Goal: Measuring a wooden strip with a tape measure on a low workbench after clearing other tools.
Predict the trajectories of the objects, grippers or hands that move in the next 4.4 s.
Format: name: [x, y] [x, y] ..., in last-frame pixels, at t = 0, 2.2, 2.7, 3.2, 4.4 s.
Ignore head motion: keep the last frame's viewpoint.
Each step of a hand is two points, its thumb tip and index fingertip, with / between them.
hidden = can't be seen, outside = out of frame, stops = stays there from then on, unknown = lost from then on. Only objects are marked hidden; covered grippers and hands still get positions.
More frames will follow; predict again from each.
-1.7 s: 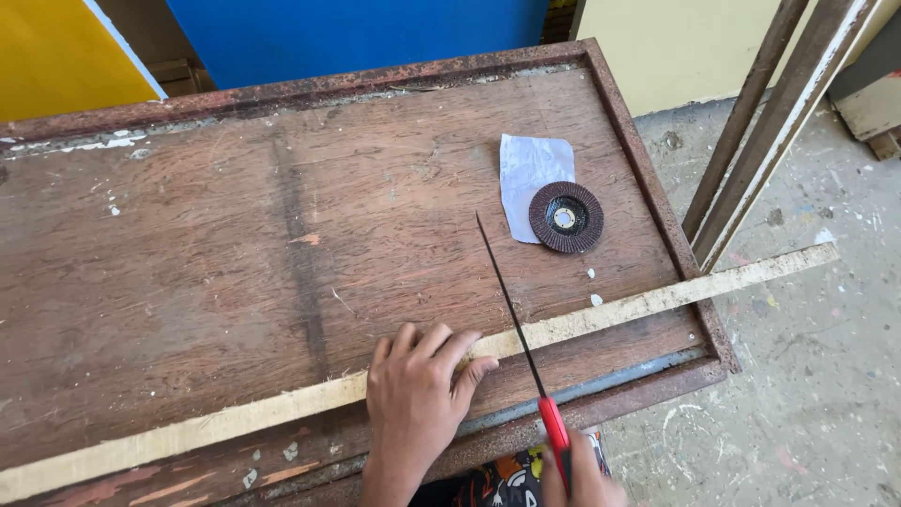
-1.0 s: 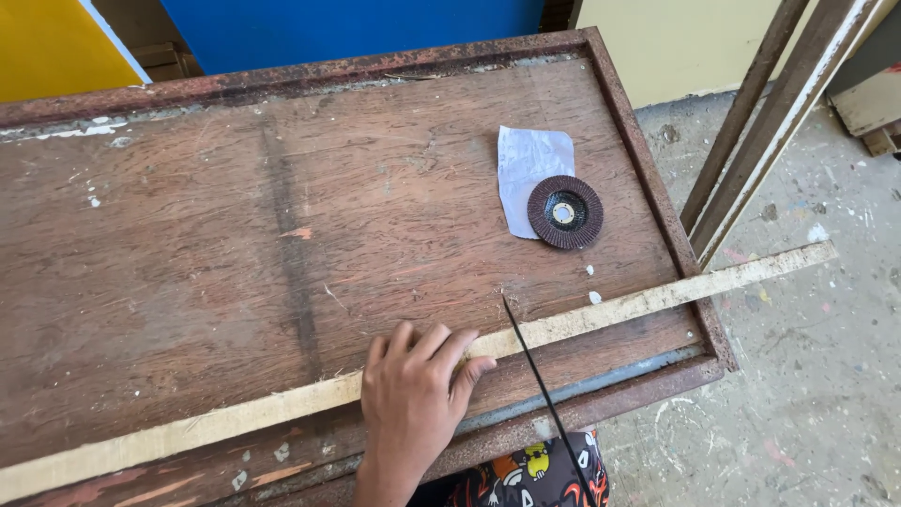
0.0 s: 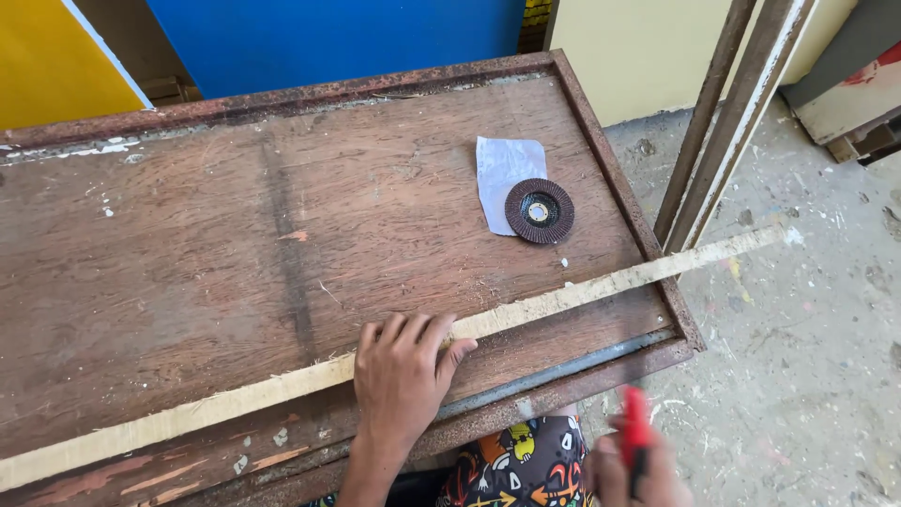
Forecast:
hand saw with red and black handle: [633, 383] [530, 362] [540, 333] [551, 301] [347, 232]
left hand: [473, 341]/[448, 316] [477, 339]/[453, 338] [475, 343]/[451, 329] [390, 394]/[383, 386] outside
right hand: [604, 449]/[615, 427] [536, 421]/[542, 411] unknown

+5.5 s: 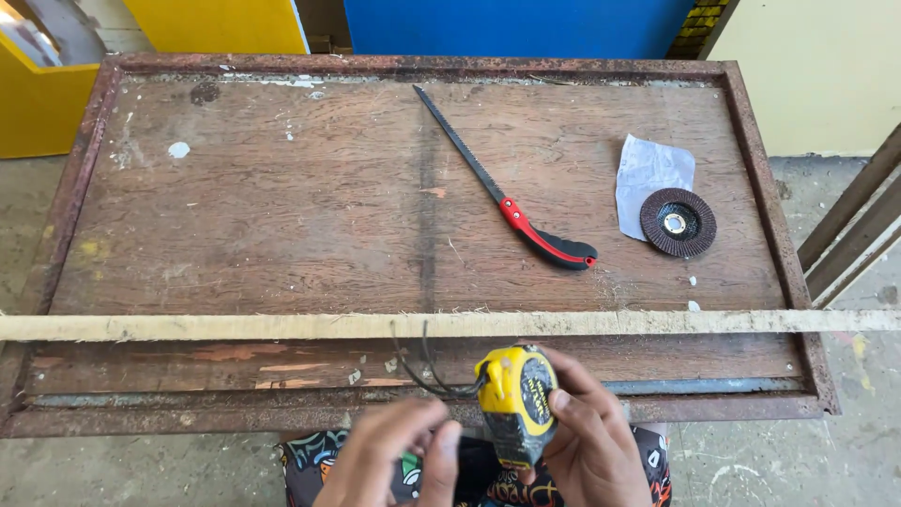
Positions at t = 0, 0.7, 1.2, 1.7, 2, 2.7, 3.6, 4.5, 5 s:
yellow and black tape measure: [518, 401] [589, 435] outside [900, 415] [885, 404] [830, 389] [854, 342] [838, 339] [828, 337]
left hand: [461, 440]/[438, 404] [527, 458]/[517, 451] [293, 374]/[314, 366] [298, 342]/[313, 326] [336, 354]/[351, 349] [379, 359]/[388, 354] [466, 333]/[477, 334] [484, 326]/[492, 328] [481, 325]/[491, 329]
right hand: [554, 392]/[524, 350] [544, 494]/[603, 387] [818, 439]/[895, 414] [843, 434]/[899, 397] [835, 423]/[888, 384] [779, 416]/[829, 368] [798, 371]/[853, 323] [781, 374]/[837, 324] [783, 363]/[822, 336]

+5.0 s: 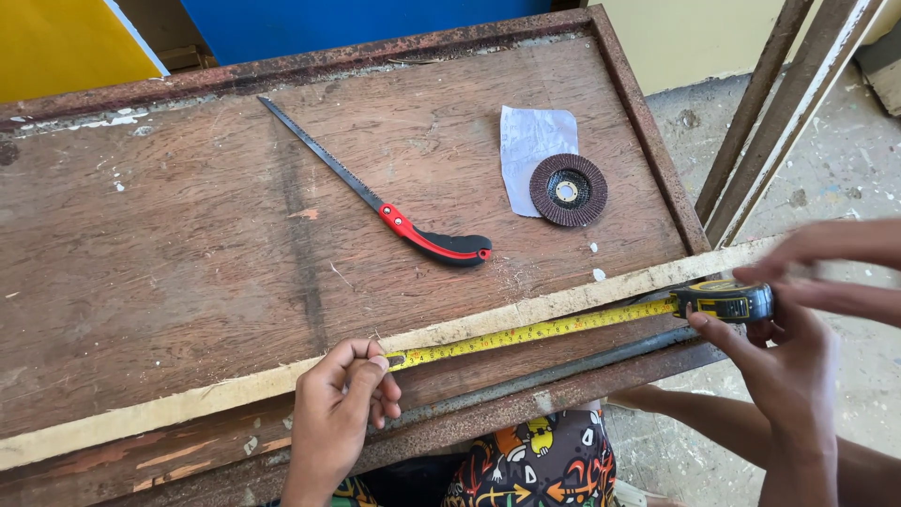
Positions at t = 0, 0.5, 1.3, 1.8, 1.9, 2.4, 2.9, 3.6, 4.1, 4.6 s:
yellow and black tape measure: [725, 301] [739, 287] [734, 278] [768, 256] [791, 247] [816, 224] [830, 206] [886, 221] [593, 466] [509, 453]
left hand: [379, 364]/[392, 365] [377, 363]/[393, 369] [374, 361]/[389, 366] [379, 351]/[371, 357] [384, 351]/[371, 362] [378, 353]/[361, 348] [383, 360]/[397, 335] [354, 337]/[352, 323] unknown
right hand: [697, 328]/[729, 291] [578, 328]/[553, 301] [588, 312]/[572, 301] [582, 306]/[570, 296] [581, 305]/[577, 301] [573, 304]/[581, 303] [787, 228]/[841, 187] [826, 249]/[875, 226] [584, 460]/[618, 462] [514, 441]/[529, 428]

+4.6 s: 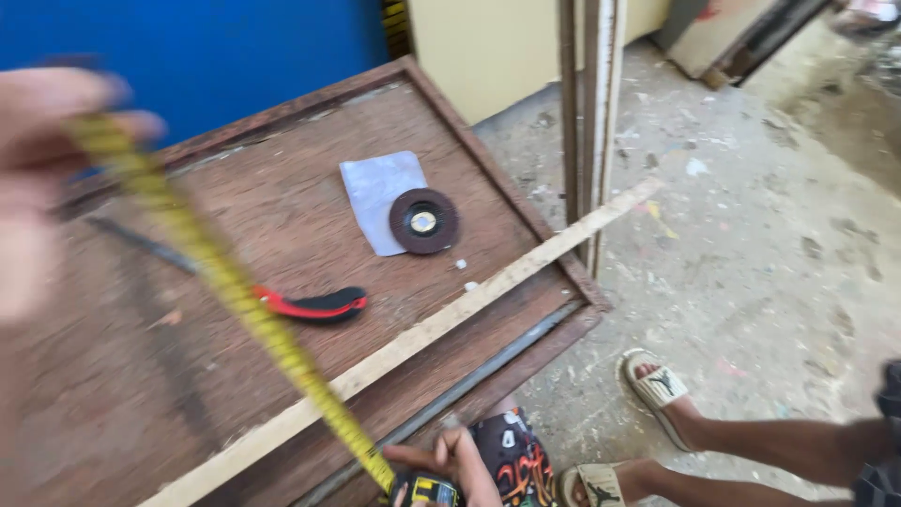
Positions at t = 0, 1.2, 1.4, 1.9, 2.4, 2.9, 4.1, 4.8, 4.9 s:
yellow and black tape measure: [425, 491] [467, 401] [467, 436] [430, 488] [432, 367] [460, 292] [395, 333] [359, 361] [363, 363]
right hand: [427, 478]/[439, 459] [534, 336]/[510, 342] [548, 327]/[525, 334] [568, 313]/[546, 317] [655, 185]/[644, 191] [647, 174]/[647, 178] [639, 177]/[638, 182] stops

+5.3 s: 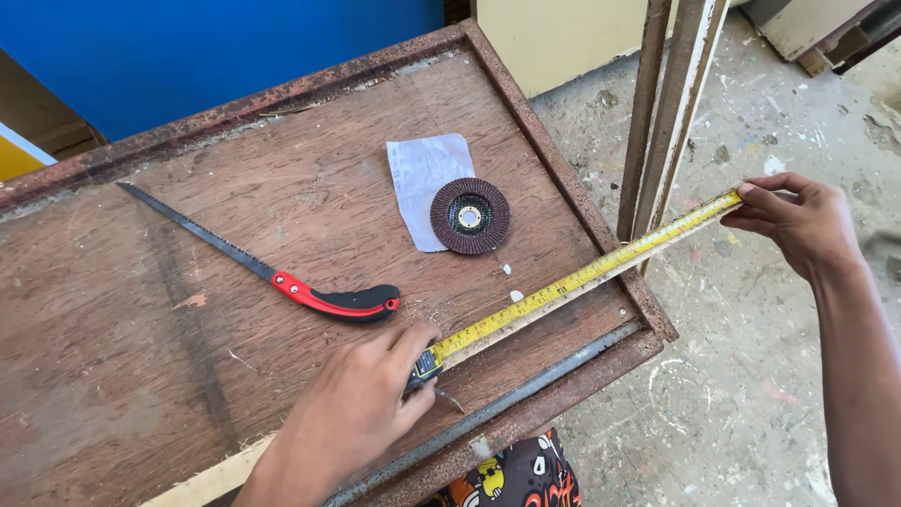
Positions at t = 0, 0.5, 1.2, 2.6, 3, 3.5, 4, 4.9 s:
yellow and black tape measure: [420, 368] [423, 371] [422, 369] [418, 376] [369, 407] [427, 377] [507, 341] [550, 316]
left hand: [423, 389]/[430, 333] [433, 388]/[437, 342] [436, 388]/[439, 343] [426, 394]/[431, 346] [377, 429]/[377, 382] [432, 395]/[430, 349] [521, 350]/[520, 299] [567, 316]/[565, 288]

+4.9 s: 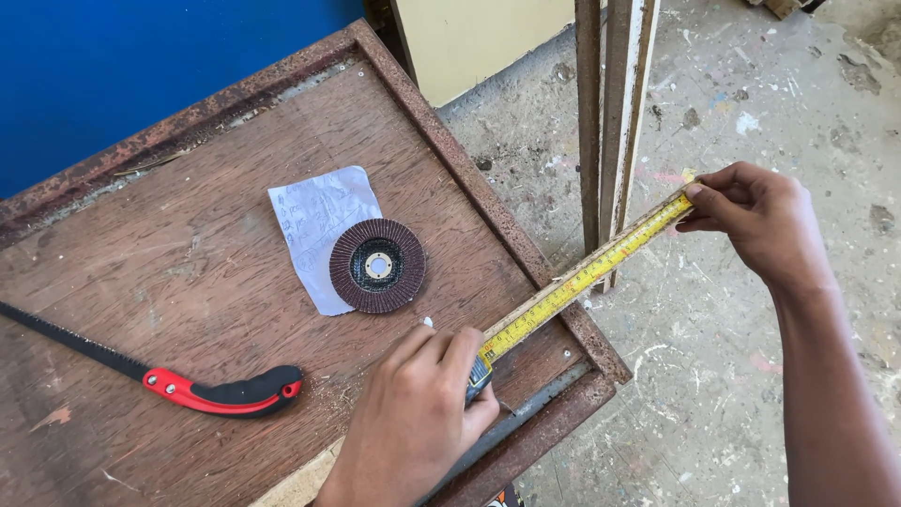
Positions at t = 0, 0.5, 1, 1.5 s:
yellow and black tape measure: [473, 376] [479, 365] [461, 386] [345, 480]
long pale wooden strip: [490, 332] [500, 326] [487, 354] [366, 459]
left hand: [482, 387]/[475, 357] [482, 390]/[483, 342] [455, 412]/[467, 363] outside/[334, 477]
right hand: [694, 197]/[693, 195] [694, 197]/[693, 199] [687, 218]/[685, 217] [620, 280]/[620, 273]

